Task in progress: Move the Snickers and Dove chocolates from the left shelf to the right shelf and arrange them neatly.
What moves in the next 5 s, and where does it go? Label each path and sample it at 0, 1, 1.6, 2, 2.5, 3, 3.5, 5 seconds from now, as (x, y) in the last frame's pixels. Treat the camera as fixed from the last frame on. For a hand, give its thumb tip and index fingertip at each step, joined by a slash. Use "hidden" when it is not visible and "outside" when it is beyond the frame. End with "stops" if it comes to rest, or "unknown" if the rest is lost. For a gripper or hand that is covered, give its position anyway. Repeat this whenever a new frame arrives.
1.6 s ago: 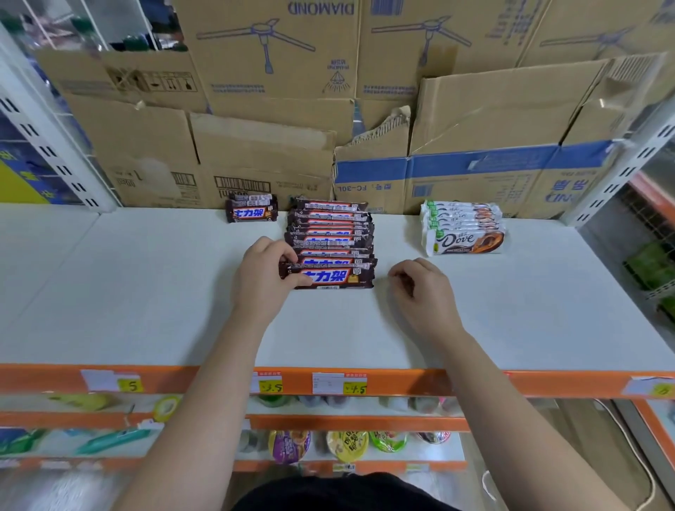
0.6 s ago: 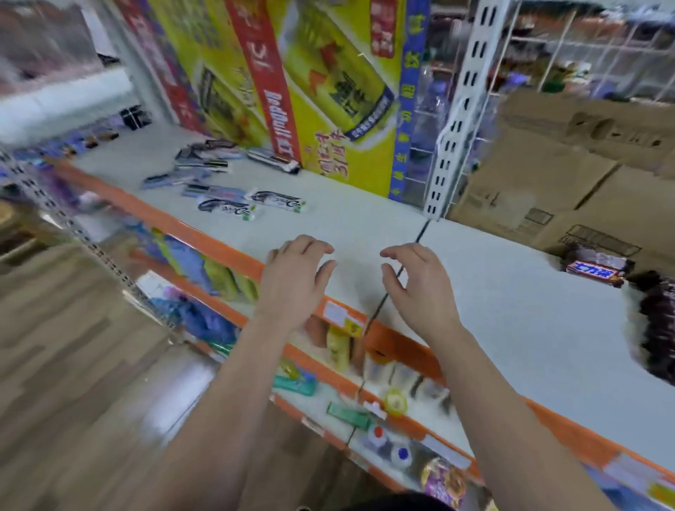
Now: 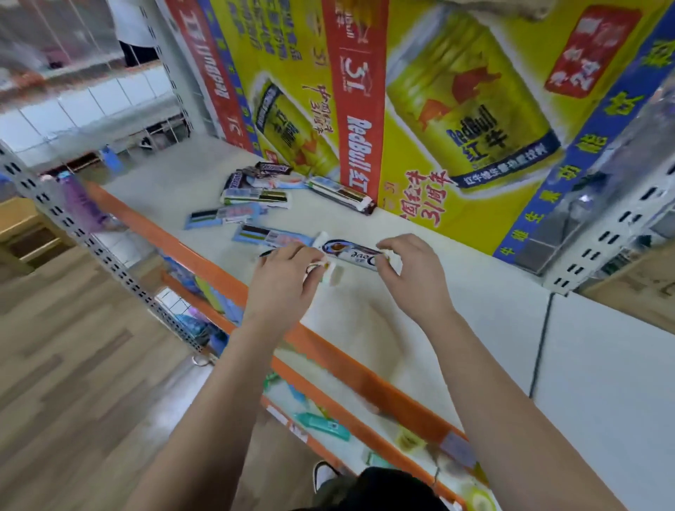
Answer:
brown Snickers bar: (340, 197) (340, 197) (337, 206) (348, 218) (367, 210) (506, 315) outside outside
white Dove chocolate bar: (344, 189) (336, 186) (360, 208) (387, 226) (409, 252) (587, 401) outside outside
left hand: (317, 267)/(317, 258) (265, 193)/(270, 193) (302, 193)/(314, 191) (329, 201)/(342, 189) (347, 206)/(353, 194) (485, 304)/(487, 318) outside outside
right hand: (379, 256)/(379, 248) (348, 197)/(349, 191) (377, 216)/(379, 211) (395, 242)/(401, 232) (425, 267)/(426, 262) (627, 441)/(634, 433) outside outside

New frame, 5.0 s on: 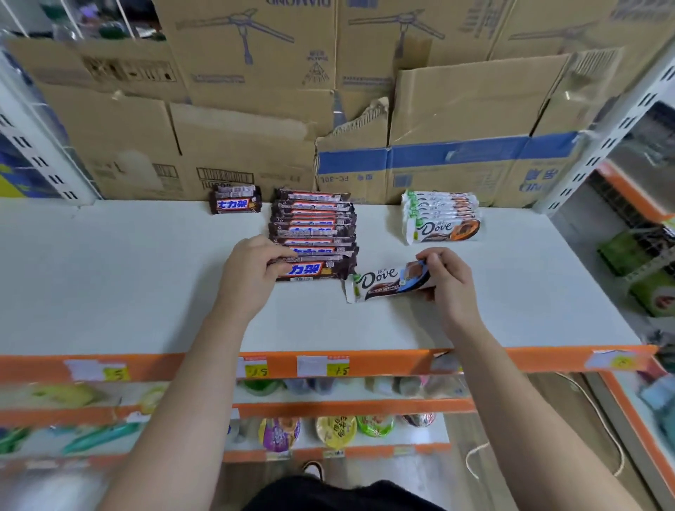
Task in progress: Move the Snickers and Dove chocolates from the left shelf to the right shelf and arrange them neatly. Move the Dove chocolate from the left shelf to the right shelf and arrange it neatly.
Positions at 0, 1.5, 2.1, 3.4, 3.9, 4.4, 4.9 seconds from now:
white Dove chocolate bar: (391, 280) (453, 240) (445, 234) hidden hidden hidden hidden
left hand: (285, 264)/(291, 252) (400, 260)/(398, 242) (392, 265)/(392, 252) outside outside outside outside
right hand: (430, 256)/(417, 262) (478, 248)/(477, 235) (469, 236)/(481, 226) outside outside outside outside

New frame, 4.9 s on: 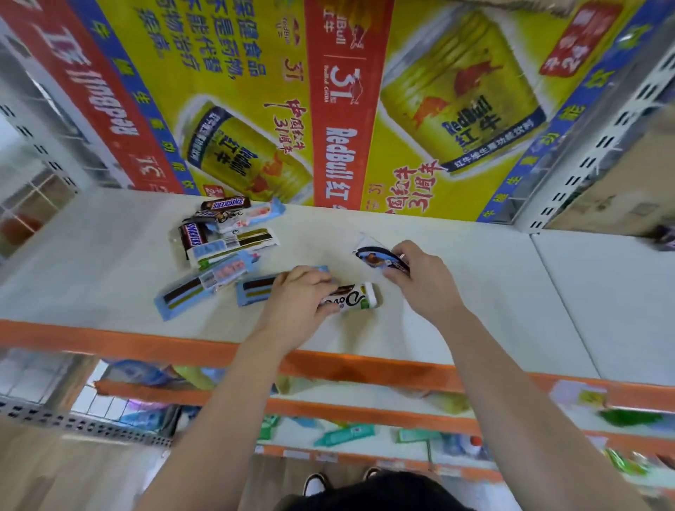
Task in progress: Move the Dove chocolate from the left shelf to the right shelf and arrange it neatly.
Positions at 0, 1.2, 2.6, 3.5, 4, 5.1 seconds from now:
white Dove chocolate bar: (382, 258) (517, 300) outside outside outside outside
white Dove chocolate bar: (340, 298) (428, 264) outside outside outside outside
left hand: (340, 301)/(340, 278) (416, 255)/(408, 221) outside outside outside outside
right hand: (385, 267)/(394, 255) (510, 266)/(517, 273) outside outside outside outside

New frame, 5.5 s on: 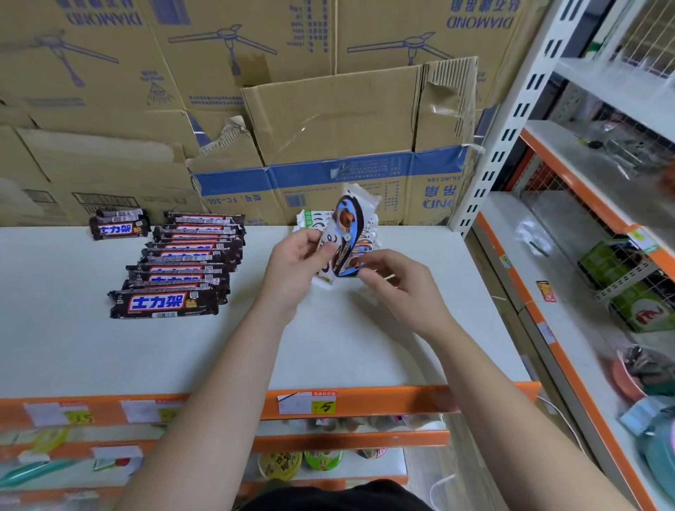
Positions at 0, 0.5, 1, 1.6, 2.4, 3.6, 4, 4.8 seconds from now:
white Dove chocolate bar: (344, 234) (336, 265) (331, 279) (331, 273) (336, 269) stops
left hand: (334, 245)/(335, 243) (320, 239)/(322, 234) (324, 278)/(329, 268) (311, 281)/(319, 255) (232, 276)/(230, 258) outside outside outside
right hand: (360, 270)/(359, 265) (350, 287)/(351, 288) (391, 287)/(386, 283) (393, 292)/(383, 290) (303, 277)/(297, 272) outside outside outside

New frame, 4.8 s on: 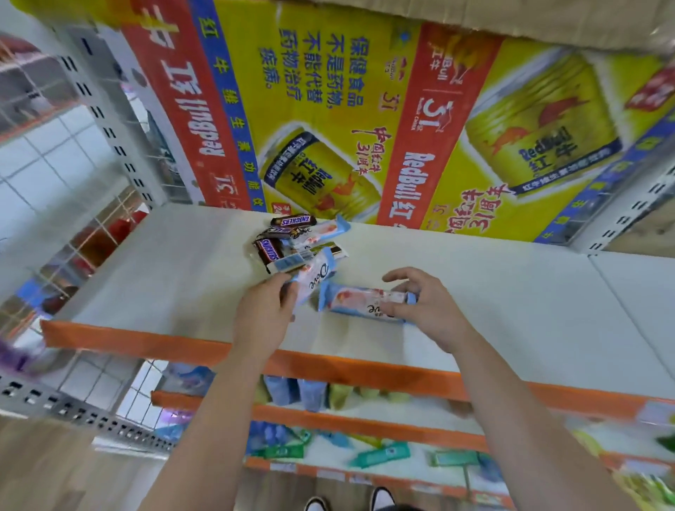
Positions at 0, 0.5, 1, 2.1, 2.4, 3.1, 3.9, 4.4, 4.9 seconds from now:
light blue and pink Dove bar: (367, 302) (417, 292) (554, 309) outside outside outside outside outside outside
light blue and pink Dove bar: (308, 277) (345, 269) (440, 289) outside outside outside outside outside outside
left hand: (292, 281)/(293, 287) (339, 275)/(329, 261) (448, 262)/(445, 263) outside outside outside outside outside outside
right hand: (380, 307)/(383, 283) (423, 283)/(426, 274) (537, 286)/(530, 280) outside outside outside outside outside outside

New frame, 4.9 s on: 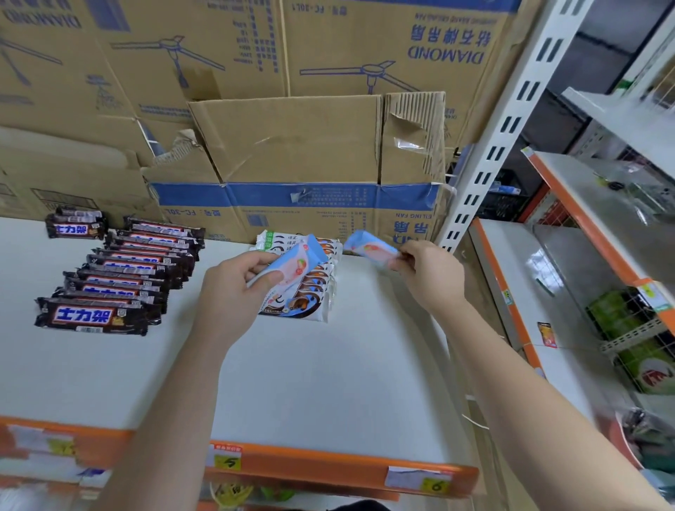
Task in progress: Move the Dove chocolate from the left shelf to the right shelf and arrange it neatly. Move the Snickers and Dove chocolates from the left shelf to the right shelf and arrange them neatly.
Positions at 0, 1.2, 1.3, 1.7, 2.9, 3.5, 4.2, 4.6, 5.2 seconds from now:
light blue and pink Dove bar: (377, 251) (380, 273) (379, 267) (379, 258) hidden hidden hidden hidden hidden
light blue and pink Dove bar: (288, 269) (294, 268) (294, 266) (293, 265) (397, 261) (387, 261) hidden hidden hidden
left hand: (276, 272)/(281, 258) (281, 269)/(284, 256) (280, 269)/(283, 256) (278, 270)/(282, 257) (388, 262)/(391, 250) (341, 242)/(334, 240) outside outside outside
right hand: (392, 257)/(405, 265) (389, 271)/(400, 258) (391, 264)/(400, 260) (403, 256)/(407, 249) (419, 318)/(416, 318) (382, 301)/(378, 294) outside outside outside

